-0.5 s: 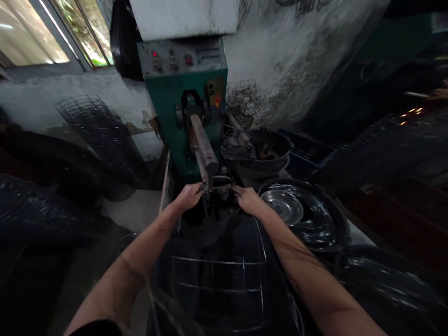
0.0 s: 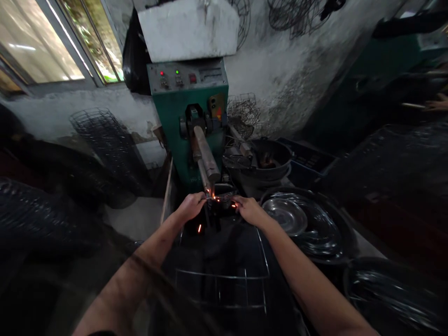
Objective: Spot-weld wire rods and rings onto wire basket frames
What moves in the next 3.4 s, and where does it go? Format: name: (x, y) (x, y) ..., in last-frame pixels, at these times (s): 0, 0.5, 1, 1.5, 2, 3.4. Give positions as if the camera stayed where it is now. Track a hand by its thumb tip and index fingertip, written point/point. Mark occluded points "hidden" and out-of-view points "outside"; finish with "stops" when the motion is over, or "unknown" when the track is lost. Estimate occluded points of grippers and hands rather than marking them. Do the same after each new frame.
large wire basket frame: (221, 257) (203, 258) (206, 254) (204, 264) (206, 264) (187, 257)
left hand: (205, 201)/(206, 205) (190, 203)/(188, 206) (192, 202)/(190, 205) (192, 202)/(190, 205) (194, 200)/(193, 203) (160, 215)/(160, 219)

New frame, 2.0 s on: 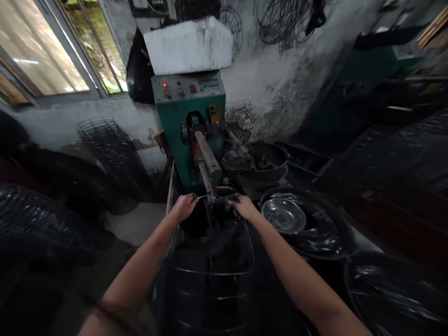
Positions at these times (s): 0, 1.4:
large wire basket frame: (211, 259) (195, 249)
left hand: (197, 200)/(197, 202) (168, 211)/(168, 216)
right hand: (229, 202)/(227, 202) (217, 212)/(215, 207)

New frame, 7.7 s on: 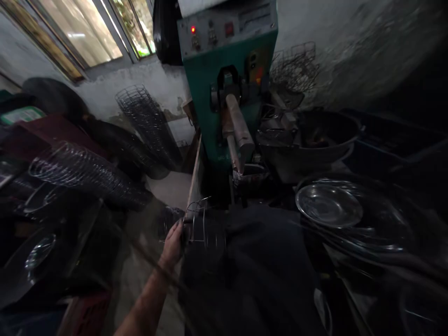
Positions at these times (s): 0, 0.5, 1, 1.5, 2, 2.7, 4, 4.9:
small curved wire grid frame: hidden (204, 227) (213, 208) (220, 190) (226, 184) (229, 181) (231, 182) (230, 186)
bent wire rods: hidden hidden (299, 186) (247, 191) (250, 186) (252, 181) (251, 178) (255, 176)

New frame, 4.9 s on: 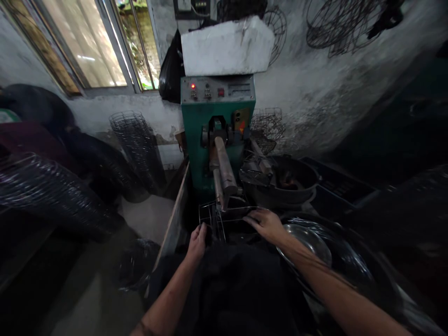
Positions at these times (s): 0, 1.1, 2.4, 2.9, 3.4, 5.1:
small curved wire grid frame: (212, 222) (212, 218) (213, 215) (213, 214) (215, 220) (189, 235)
bent wire rods: (237, 214) (238, 212) (236, 207) (236, 206) hidden (225, 223)
left hand: (207, 224)/(210, 230) (216, 224)/(211, 230) (216, 214)/(210, 220) (216, 214)/(211, 220) (219, 222)/(214, 228) unknown
right hand: (245, 218)/(245, 219) (249, 216)/(248, 208) (245, 208)/(245, 202) (244, 208)/(244, 201) unknown

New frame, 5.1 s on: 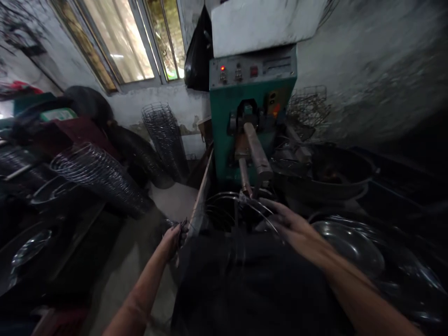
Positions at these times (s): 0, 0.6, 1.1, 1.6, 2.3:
small curved wire grid frame: (221, 217) (217, 219) (230, 220) (235, 217) (241, 210)
bent wire rods: (258, 209) (235, 203) (251, 219) (258, 221) (263, 209)
right hand: (263, 221)/(255, 200) (247, 195)/(248, 201) (260, 220)/(265, 224) (266, 219)/(269, 224) (269, 207)/(270, 209)

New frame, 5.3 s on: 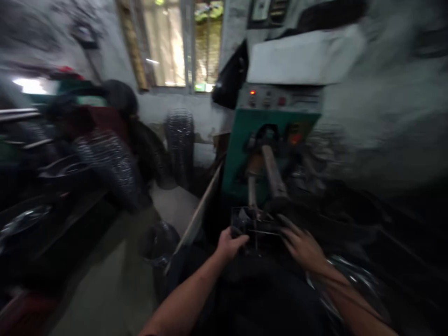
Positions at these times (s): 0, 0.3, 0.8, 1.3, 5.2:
small curved wire grid frame: (245, 229) (245, 231) (248, 225) (250, 222) (275, 259)
bent wire rods: (270, 230) (273, 231) (274, 224) (274, 221) (304, 264)
left hand: (252, 238)/(244, 239) (248, 239)/(238, 241) (252, 231)/(243, 234) (255, 223)/(246, 227) (248, 277)/(241, 282)
right hand: (283, 236)/(277, 233) (283, 237)/(281, 238) (281, 230)/(282, 235) (280, 224)/(282, 228) (324, 258)/(319, 265)

